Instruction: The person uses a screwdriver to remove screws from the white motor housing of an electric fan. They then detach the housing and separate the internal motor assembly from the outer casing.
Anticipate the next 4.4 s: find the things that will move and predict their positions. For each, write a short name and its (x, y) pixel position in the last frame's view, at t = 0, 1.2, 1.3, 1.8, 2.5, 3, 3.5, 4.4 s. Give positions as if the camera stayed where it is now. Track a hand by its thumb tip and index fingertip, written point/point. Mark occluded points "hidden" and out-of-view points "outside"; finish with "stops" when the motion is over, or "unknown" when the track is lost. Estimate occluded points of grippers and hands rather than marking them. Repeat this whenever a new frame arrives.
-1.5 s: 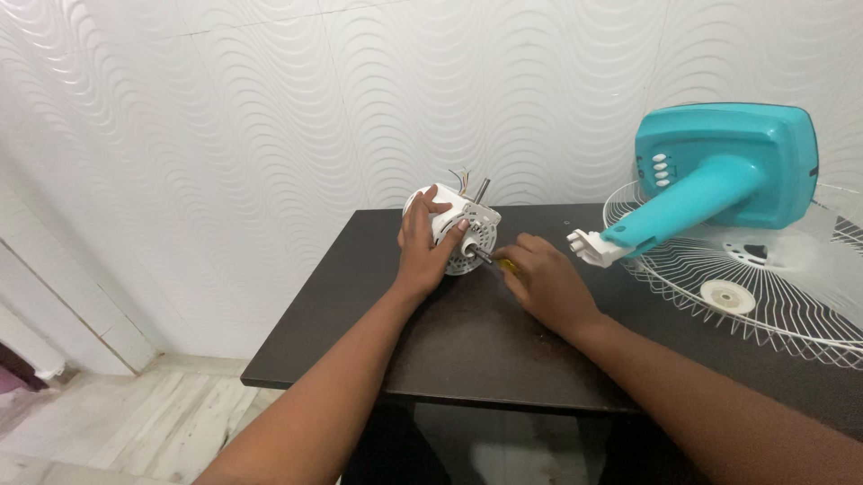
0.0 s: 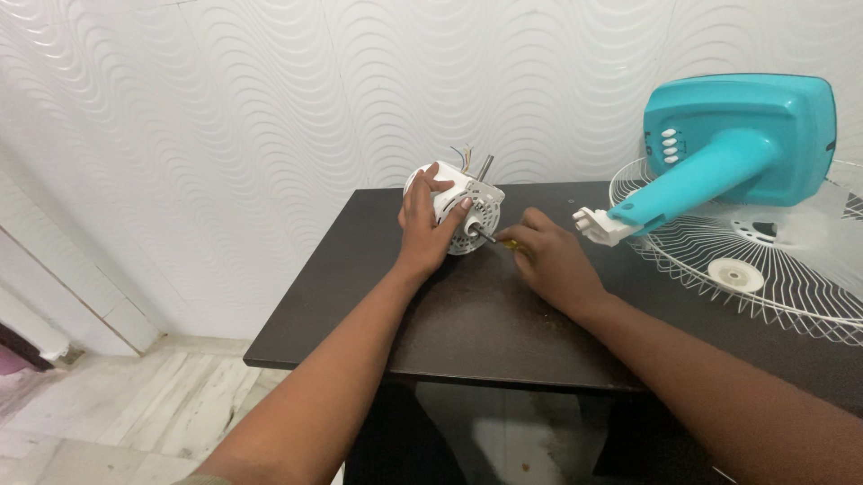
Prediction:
right hand: (513, 253)/(501, 237) (505, 236)/(523, 244) (504, 234)/(523, 242) (505, 242)/(519, 235) (505, 245)/(525, 242) (504, 247)/(525, 241) (502, 249)/(521, 245) (507, 249)/(513, 239)

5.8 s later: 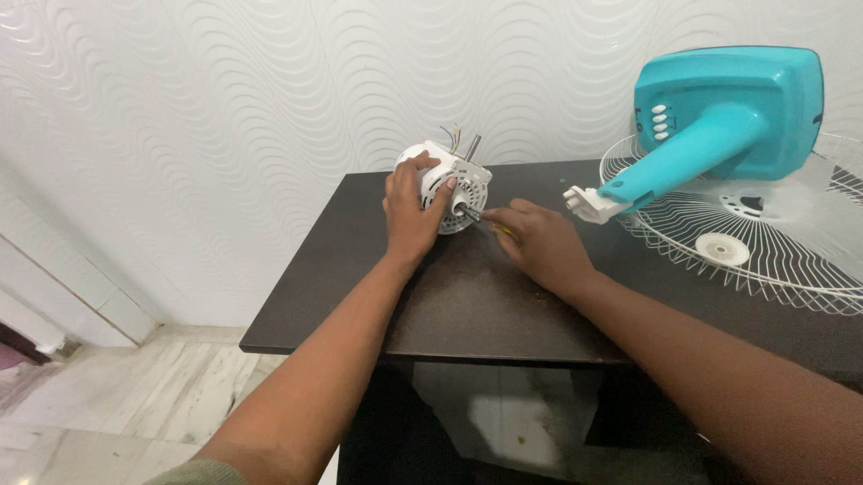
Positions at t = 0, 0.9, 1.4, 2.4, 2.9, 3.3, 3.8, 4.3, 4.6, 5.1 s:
white fan motor housing: (445, 187) (444, 188) (445, 188) (444, 188) (444, 188) (443, 187) (442, 188) (449, 186) (460, 186) (471, 184)
yellow-handled screwdriver: (500, 226) (495, 223) (495, 225) (500, 225) (500, 223) (496, 220) (501, 218) (498, 217) (499, 205) (519, 201)
left hand: (453, 183)/(434, 167) (452, 183)/(433, 168) (452, 184)/(434, 168) (452, 183)/(434, 168) (450, 184)/(435, 168) (449, 183)/(432, 167) (449, 183)/(433, 167) (445, 179)/(439, 167) (457, 179)/(454, 164) (492, 178)/(485, 160)
right hand: (492, 232)/(486, 215) (496, 236)/(489, 218) (490, 235)/(490, 219) (490, 228)/(494, 223) (490, 227)/(493, 225) (491, 231)/(490, 216) (493, 222)/(495, 216) (492, 220)/(490, 213) (501, 207)/(500, 202) (510, 201)/(519, 198)

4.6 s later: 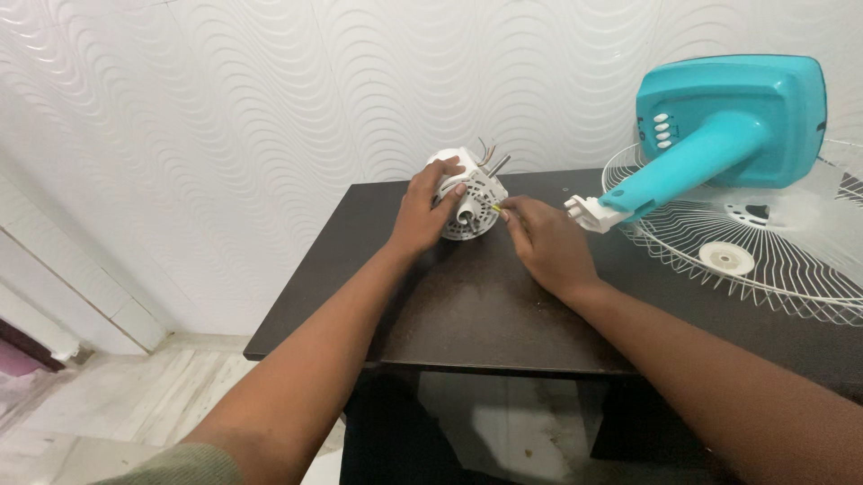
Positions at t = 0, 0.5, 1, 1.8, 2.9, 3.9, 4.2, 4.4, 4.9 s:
yellow-handled screwdriver: (504, 213) (524, 209) (530, 206) (529, 215) stops
left hand: (462, 187)/(459, 172) (497, 186)/(490, 168) (507, 201)/(493, 170) (488, 199)/(490, 169) (491, 203)/(489, 169) (498, 194)/(492, 174) (497, 195)/(493, 175) (493, 187)/(494, 171) (495, 179)/(483, 164)
right hand: (507, 215)/(505, 210) (515, 209)/(524, 205) (521, 205)/(530, 198) (517, 217)/(531, 213) (519, 213)/(532, 210) (516, 217)/(526, 216) (518, 211)/(529, 211) (520, 209)/(525, 195) (517, 216)/(509, 205)

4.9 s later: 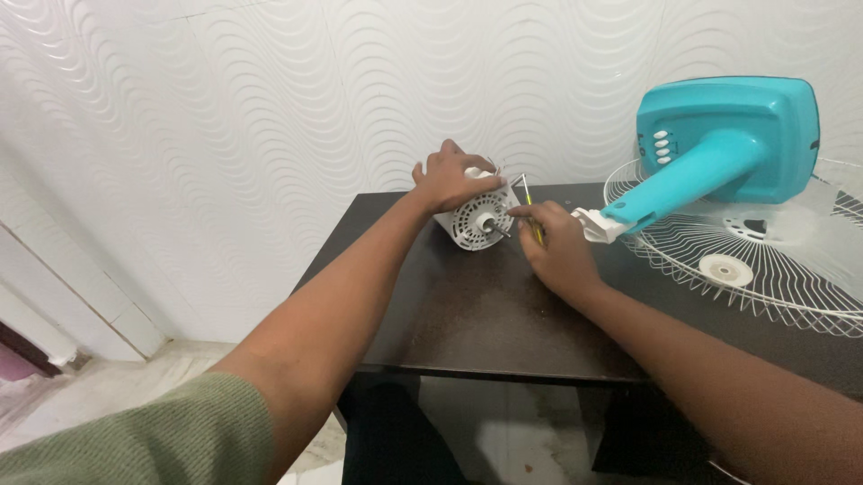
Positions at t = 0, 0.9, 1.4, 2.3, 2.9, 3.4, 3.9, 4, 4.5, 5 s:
yellow-handled screwdriver: (534, 224) (522, 235) (524, 235) (545, 229) (534, 230) (542, 231) (543, 230) (543, 230) (533, 214) (511, 238)
left hand: (500, 189)/(488, 174) (502, 201)/(496, 180) (504, 200)/(498, 177) (506, 205)/(497, 176) (508, 202)/(501, 180) (508, 200)/(499, 180) (509, 202)/(501, 179) (509, 202)/(501, 178) (504, 192)/(505, 176) (477, 191)/(478, 166)
right hand: (521, 225)/(514, 214) (498, 210)/(503, 223) (502, 209)/(510, 222) (538, 230)/(536, 223) (530, 228)/(523, 225) (531, 233)/(526, 224) (533, 230)/(526, 221) (533, 227)/(525, 217) (500, 213)/(510, 223) (486, 213)/(489, 225)

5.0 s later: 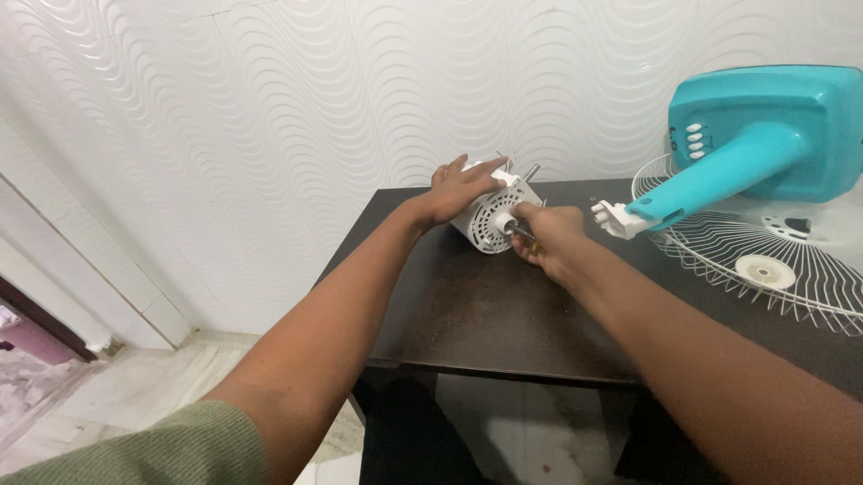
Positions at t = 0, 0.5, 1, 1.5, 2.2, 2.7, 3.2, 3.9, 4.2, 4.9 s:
white fan motor housing: (489, 209) (490, 208) (489, 209) (492, 210) (490, 210) (492, 211) (495, 208) (510, 206) stops
yellow-handled screwdriver: (537, 236) (540, 236) (539, 225) (543, 236) (543, 235) (542, 238) (552, 237) (620, 273) (627, 279) (620, 256)
teal fan base with stand: (750, 151) (750, 151) (750, 151) (750, 151) (750, 151) (750, 151) (750, 151) (759, 152) (761, 153) (757, 44)
left hand: (502, 187)/(503, 160) (505, 189)/(504, 160) (515, 202)/(504, 172) (521, 201)/(513, 171) (520, 203)/(513, 175) (524, 202)/(514, 176) (522, 200)/(515, 176) (647, 204)/(641, 171) (700, 238)/(652, 208) (690, 167)/(640, 162)
right hand: (511, 209)/(513, 221) (520, 206)/(520, 217) (514, 206)/(516, 218) (523, 203)/(524, 213) (524, 209)/(524, 217) (520, 209)/(520, 218) (531, 219)/(532, 235) (601, 296)/(611, 287) (608, 296)/(612, 290) (607, 293)/(609, 283)

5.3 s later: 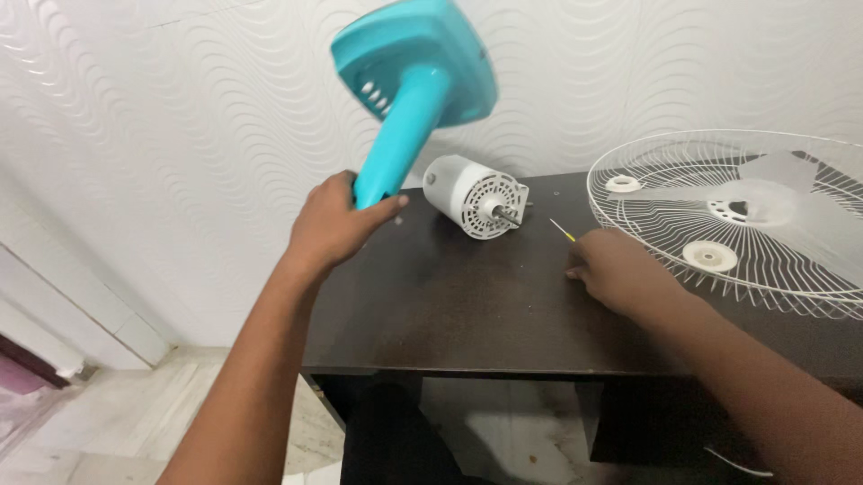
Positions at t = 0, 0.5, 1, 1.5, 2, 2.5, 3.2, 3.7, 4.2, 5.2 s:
yellow-handled screwdriver: (573, 240) (561, 215) (566, 218) (605, 175) hidden hidden (648, 187) (651, 185) (651, 188) (545, 226)
teal fan base with stand: (407, 101) (356, 202) (359, 214) (351, 219) stops
left hand: (402, 205)/(366, 207) (367, 280)/(326, 285) (377, 298)/(334, 286) (458, 229)/(447, 207) (634, 241)/(612, 211) (622, 234)/(620, 211) (612, 231)/(607, 213) (611, 231)/(602, 212) (610, 230)/(600, 210) (471, 190)/(468, 168)
right hand: (576, 275)/(580, 270) (558, 241)/(557, 244) (555, 250)/(561, 248) (583, 193)/(577, 180) (646, 188)/(657, 195) (651, 206)/(651, 202) (649, 225)/(648, 220) (653, 230)/(647, 223) (654, 229)/(646, 221) (528, 224)/(533, 215)

